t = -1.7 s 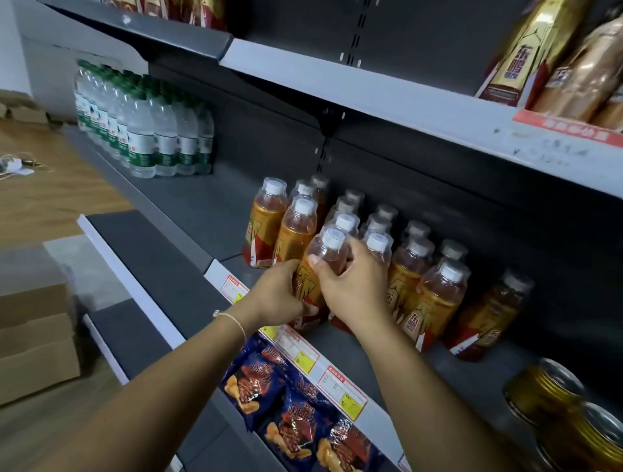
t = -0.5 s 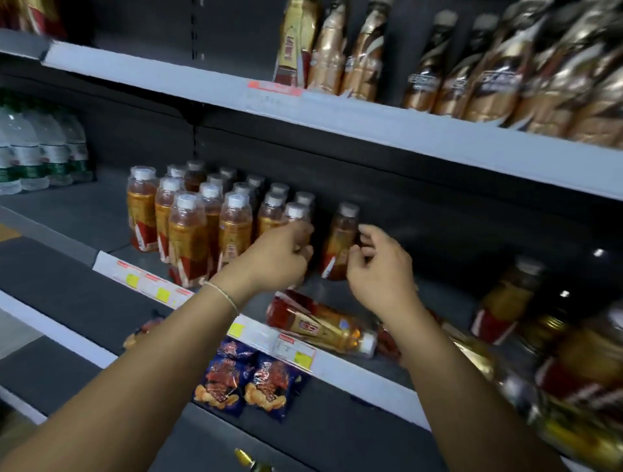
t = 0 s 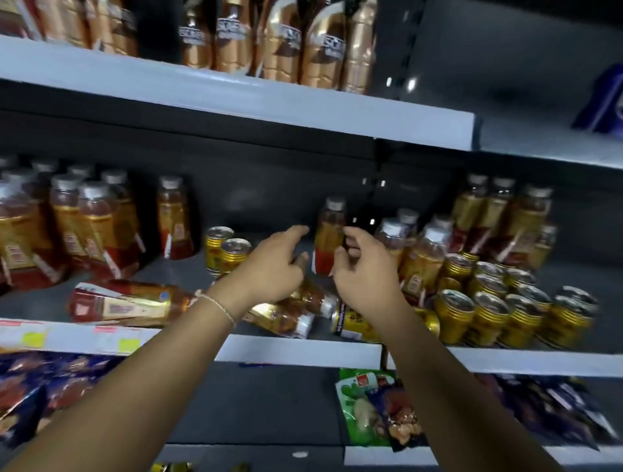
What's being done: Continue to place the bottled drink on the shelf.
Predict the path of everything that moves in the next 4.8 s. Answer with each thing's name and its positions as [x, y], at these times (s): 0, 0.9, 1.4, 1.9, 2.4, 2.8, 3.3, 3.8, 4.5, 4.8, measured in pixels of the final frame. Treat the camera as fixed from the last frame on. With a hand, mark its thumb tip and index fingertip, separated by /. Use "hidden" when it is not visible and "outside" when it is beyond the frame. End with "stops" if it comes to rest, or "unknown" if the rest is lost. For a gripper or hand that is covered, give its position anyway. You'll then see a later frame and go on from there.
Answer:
amber drink bottle with gold and red label: [522, 226] [522, 226] [522, 226] [525, 224] [528, 226] [503, 220] [406, 244] [239, 252] [57, 241] [55, 242]
left hand: [307, 253]/[308, 224] [412, 247]/[419, 240] [490, 242]/[498, 222] [503, 248]/[499, 226] [497, 244]/[499, 223] [480, 267]/[477, 234] [436, 298]/[414, 258] [238, 293]/[236, 274] [50, 284]/[33, 256] [50, 287]/[24, 261]
right hand: [339, 247]/[346, 227] [449, 259]/[452, 242] [521, 245]/[529, 235] [517, 237]/[524, 231] [519, 242]/[542, 216] [499, 241]/[526, 215] [402, 244]/[414, 220] [207, 229]/[230, 244] outside/[30, 211] outside/[29, 223]

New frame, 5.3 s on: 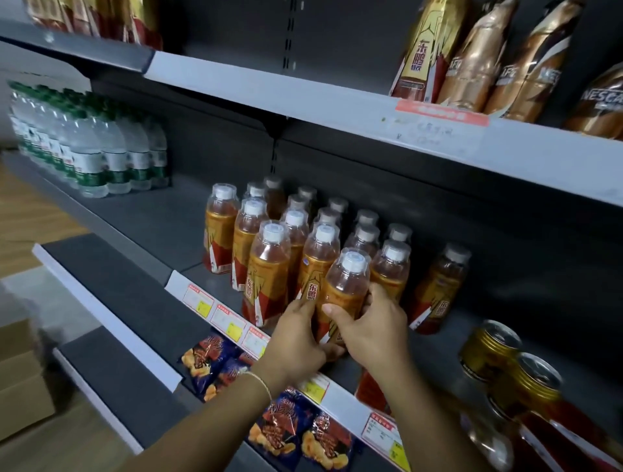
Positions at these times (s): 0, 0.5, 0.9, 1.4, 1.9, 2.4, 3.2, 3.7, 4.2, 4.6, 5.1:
amber drink bottle with gold and red label: outside outside outside outside outside outside outside outside [506, 317] [441, 312] [431, 308]
left hand: [343, 347]/[329, 301] [343, 343]/[322, 306] [328, 336]/[315, 319] [470, 349]/[469, 332] outside outside outside outside [501, 371]/[475, 334] [434, 337]/[421, 325] [411, 335]/[415, 332]
right hand: [323, 307]/[355, 286] [325, 301]/[356, 282] [326, 308]/[350, 289] [577, 369]/[579, 342] outside outside outside outside [525, 307]/[540, 298] [439, 296]/[451, 280] [426, 286]/[439, 282]

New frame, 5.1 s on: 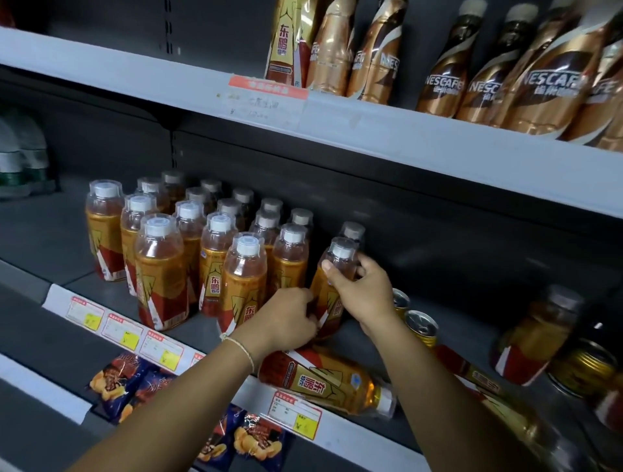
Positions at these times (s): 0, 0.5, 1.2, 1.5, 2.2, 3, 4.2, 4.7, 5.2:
gold Red Bull can: [419, 330] [409, 336] [495, 309] [616, 358] outside outside hidden outside outside
amber drink bottle with gold and red label: outside outside outside outside outside outside outside outside [520, 346]
left hand: [313, 312]/[318, 308] [365, 329]/[373, 311] [476, 337]/[479, 301] [611, 390]/[588, 340] outside outside outside outside [589, 350]/[549, 359]
right hand: [322, 264]/[334, 258] [396, 316]/[424, 295] [500, 291]/[495, 293] outside outside outside outside outside [552, 300]/[539, 308]

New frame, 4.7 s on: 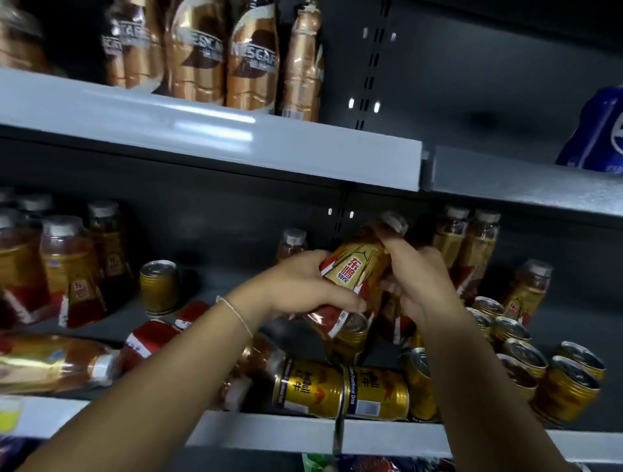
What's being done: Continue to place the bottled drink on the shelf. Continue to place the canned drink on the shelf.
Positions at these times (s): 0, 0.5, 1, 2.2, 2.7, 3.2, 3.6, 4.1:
amber drink bottle with gold and red label: [355, 274] [222, 282] [87, 268] [36, 277] [13, 270] [10, 284] stops
gold Red Bull can: [159, 287] [159, 287] [159, 287] [159, 287] [158, 282] [157, 277] [159, 281] [160, 263]
left hand: [360, 310]/[353, 280] [219, 267]/[222, 285] [56, 280]/[65, 268] [8, 305]/outside outside [124, 290]/[132, 283] [128, 303]/[148, 278] [136, 287]/[143, 254]
right hand: [369, 222]/[379, 241] [224, 235]/[245, 247] [47, 258]/[68, 224] outside/[33, 234] [59, 266]/[74, 249] [143, 291]/[176, 261] [140, 285]/[160, 267] [147, 269]/[178, 242]

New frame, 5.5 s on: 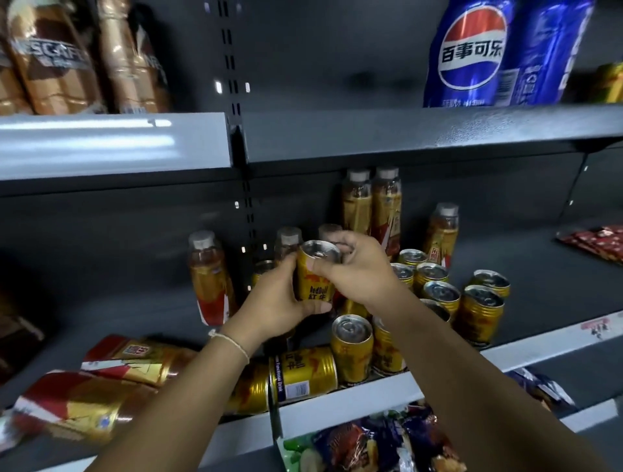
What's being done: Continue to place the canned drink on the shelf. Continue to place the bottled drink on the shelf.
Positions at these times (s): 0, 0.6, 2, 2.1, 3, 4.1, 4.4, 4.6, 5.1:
gold Red Bull can: [317, 275] [320, 304] [332, 309] stops
amber drink bottle with gold and red label: [330, 234] [330, 234] [344, 248] [353, 237] [257, 273] outside [8, 320] [25, 316] [30, 305]
left hand: [330, 307]/[314, 258] [306, 316]/[303, 305] [325, 276]/[319, 249] [333, 272]/[327, 244] [254, 314]/[245, 274] outside outside [6, 385]/[19, 363] [18, 381]/[27, 341]
right hand: [306, 266]/[319, 245] [310, 299]/[324, 291] [332, 242]/[344, 234] [342, 231]/[360, 224] [247, 228]/[268, 236] outside outside [8, 322]/[18, 288] [23, 312]/[61, 270]

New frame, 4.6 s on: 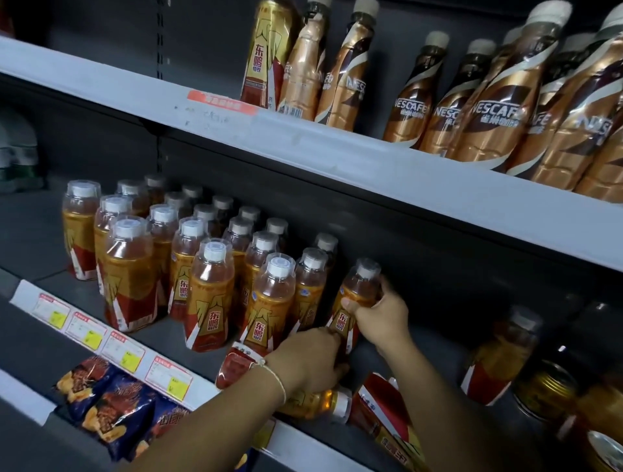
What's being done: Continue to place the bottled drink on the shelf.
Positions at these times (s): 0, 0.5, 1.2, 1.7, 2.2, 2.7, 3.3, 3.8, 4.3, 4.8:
amber drink bottle with gold and red label: [353, 305] [347, 293] stops
amber drink bottle with gold and red label: [618, 393] [618, 393] [618, 393] [618, 393] [618, 393] outside outside [506, 346] [381, 312] [341, 307]
left hand: [348, 363]/[343, 343] [351, 364]/[346, 325] [345, 352]/[338, 353] [466, 373]/[458, 331] [596, 420]/[583, 377] [601, 427]/[584, 386] outside [507, 383]/[495, 348] [376, 340]/[365, 315] [336, 332]/[324, 336]
right hand: [341, 302]/[358, 280] [340, 294]/[365, 271] [344, 302]/[362, 286] [483, 326]/[493, 307] outside [606, 395]/[622, 400] outside [507, 303]/[508, 306] [377, 292]/[389, 280] [328, 307]/[345, 288]

